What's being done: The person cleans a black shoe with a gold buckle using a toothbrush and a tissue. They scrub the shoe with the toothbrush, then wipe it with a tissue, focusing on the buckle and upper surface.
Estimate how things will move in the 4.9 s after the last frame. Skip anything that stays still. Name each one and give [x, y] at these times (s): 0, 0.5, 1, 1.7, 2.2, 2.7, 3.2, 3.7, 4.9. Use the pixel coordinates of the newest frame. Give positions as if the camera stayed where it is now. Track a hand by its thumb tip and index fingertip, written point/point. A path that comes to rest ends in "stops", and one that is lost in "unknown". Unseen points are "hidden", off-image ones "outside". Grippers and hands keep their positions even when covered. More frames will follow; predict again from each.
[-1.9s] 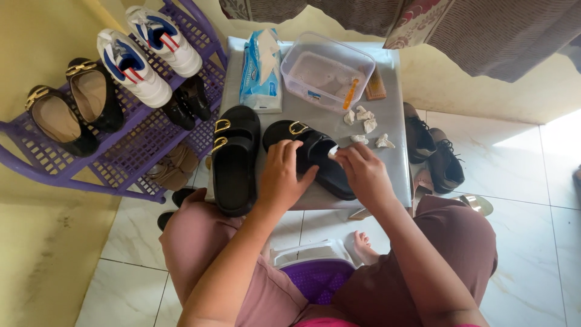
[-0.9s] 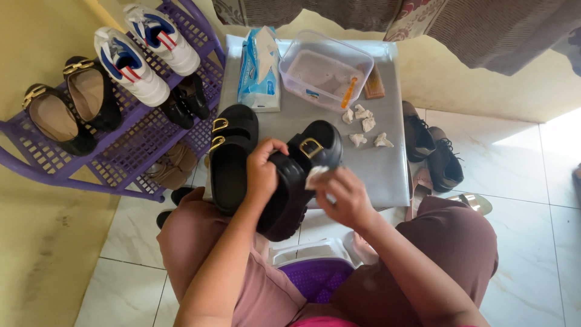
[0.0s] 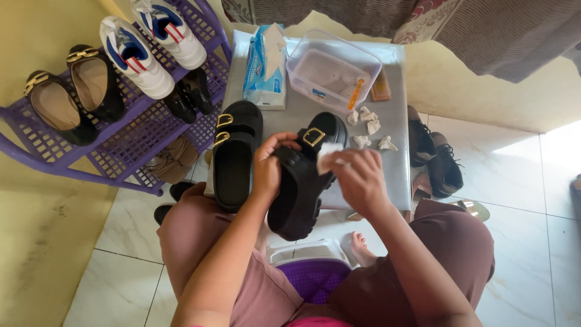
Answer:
crumpled white tissue: [328, 156] [328, 158] [329, 163] [341, 144] [324, 162] [331, 155] [321, 173] [331, 156] [334, 153]
left hand: [288, 157]/[298, 138] [295, 154]/[309, 139] [303, 154]/[303, 139] [306, 148]/[301, 141] stops
right hand: [335, 164]/[327, 165] [337, 163]/[330, 163] [329, 172]/[323, 172] [345, 153]/[337, 150] [325, 167]/[318, 168] [333, 164]/[328, 163] [323, 177]/[321, 177] [335, 163]/[330, 160] [338, 160]/[334, 158]

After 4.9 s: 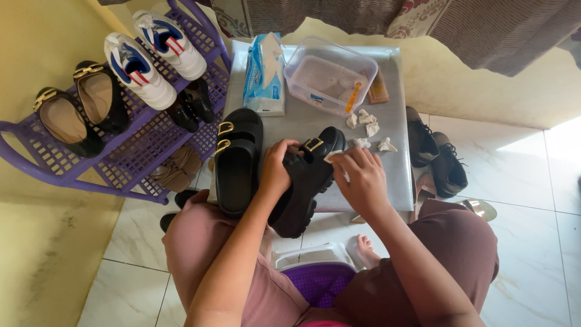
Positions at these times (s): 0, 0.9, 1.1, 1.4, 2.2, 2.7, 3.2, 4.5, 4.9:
crumpled white tissue: [332, 156] [323, 163] [323, 163] [326, 161] [332, 156] [333, 155] [324, 160] [333, 147] [342, 141]
right hand: [337, 162]/[332, 161] [325, 169]/[323, 167] [325, 169]/[322, 168] [328, 169]/[326, 167] [334, 164]/[329, 161] [335, 161]/[332, 160] [327, 166]/[324, 165] [336, 154]/[331, 152] [345, 149]/[339, 148]

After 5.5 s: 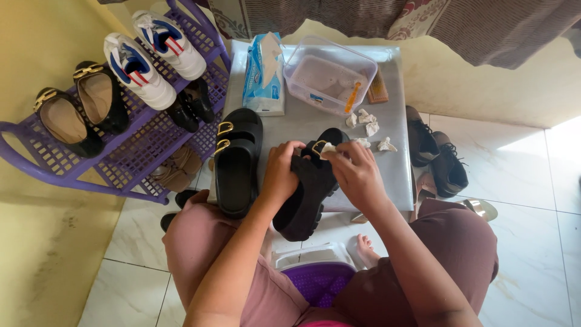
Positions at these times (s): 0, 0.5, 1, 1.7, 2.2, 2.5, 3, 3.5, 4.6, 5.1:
black platform sandal with gold buckles: [310, 183] [310, 183] [314, 185] [312, 184] [308, 135] [317, 138] [324, 138] [318, 138] [305, 170] [304, 181]
crumpled white tissue: [328, 151] [331, 150] [336, 154] [346, 151] [370, 134] [374, 133] [374, 136] [358, 148] [331, 160] [329, 156]
left hand: [310, 160]/[303, 148] [311, 159]/[304, 143] [309, 159]/[317, 146] [308, 157]/[314, 144] [294, 153]/[287, 146] [304, 155]/[300, 159] [285, 153]/[312, 138] [290, 153]/[297, 161] [283, 155]/[284, 177] [298, 146]/[296, 166]
right hand: [333, 158]/[325, 156] [336, 157]/[329, 155] [340, 160]/[334, 160] [347, 156]/[343, 153] [369, 138]/[367, 134] [373, 140]/[370, 134] [376, 138]/[375, 124] [355, 147]/[359, 140] [334, 164]/[327, 163] [330, 159]/[326, 157]

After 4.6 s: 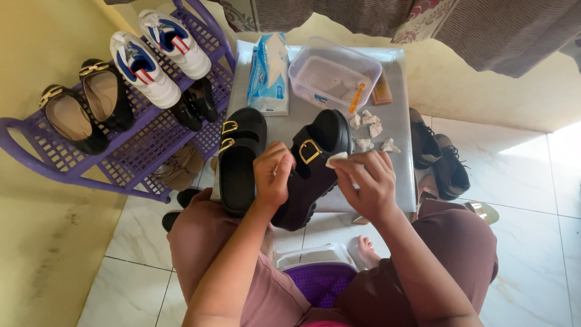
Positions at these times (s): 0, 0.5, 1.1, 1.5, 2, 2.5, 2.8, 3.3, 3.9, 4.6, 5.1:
black platform sandal with gold buckles: [310, 169] [308, 181] stops
crumpled white tissue: [336, 160] [334, 156] [326, 166] [334, 159] [338, 154] [332, 163] [343, 163] [345, 169] [346, 172] [355, 165] [348, 164]
left hand: [289, 154]/[289, 176] [302, 146]/[300, 166] stops
right hand: [339, 164]/[333, 163] [334, 159]/[331, 157] [327, 171]/[326, 170] [335, 164]/[333, 164] [338, 156]/[336, 155] [333, 165]/[331, 165] [342, 162]/[340, 161] [340, 167]/[338, 166] [342, 169]/[339, 169] [349, 162]/[346, 162] [344, 161]/[340, 160]

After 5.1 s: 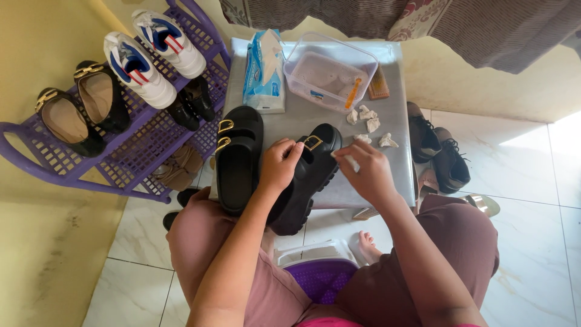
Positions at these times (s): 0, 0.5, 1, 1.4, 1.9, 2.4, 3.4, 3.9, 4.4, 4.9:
crumpled white tissue: [345, 160] [320, 159] [324, 156] [298, 191] [338, 144] [323, 152] [296, 190] [287, 210] [331, 152] [328, 152]
right hand: [340, 157]/[337, 156] [323, 162]/[316, 162] [327, 161]/[322, 162] [300, 193]/[299, 195] [338, 148]/[338, 141] [327, 157]/[323, 156] [300, 190]/[298, 194] [291, 212]/[290, 215] [335, 157]/[330, 154] [333, 155]/[327, 155]

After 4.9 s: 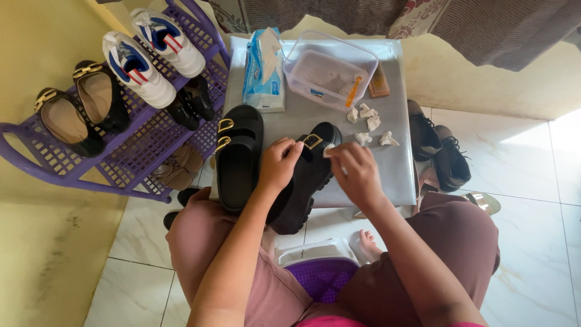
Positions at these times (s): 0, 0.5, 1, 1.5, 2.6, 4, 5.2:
crumpled white tissue: [329, 151] [304, 178] [305, 181] [340, 163] [339, 147] [331, 160] [333, 156]
right hand: [334, 154]/[328, 154] [307, 180]/[303, 181] [307, 183]/[302, 184] [343, 167]/[334, 142] [343, 155]/[338, 143] [339, 164]/[329, 162] [338, 159]/[332, 156]

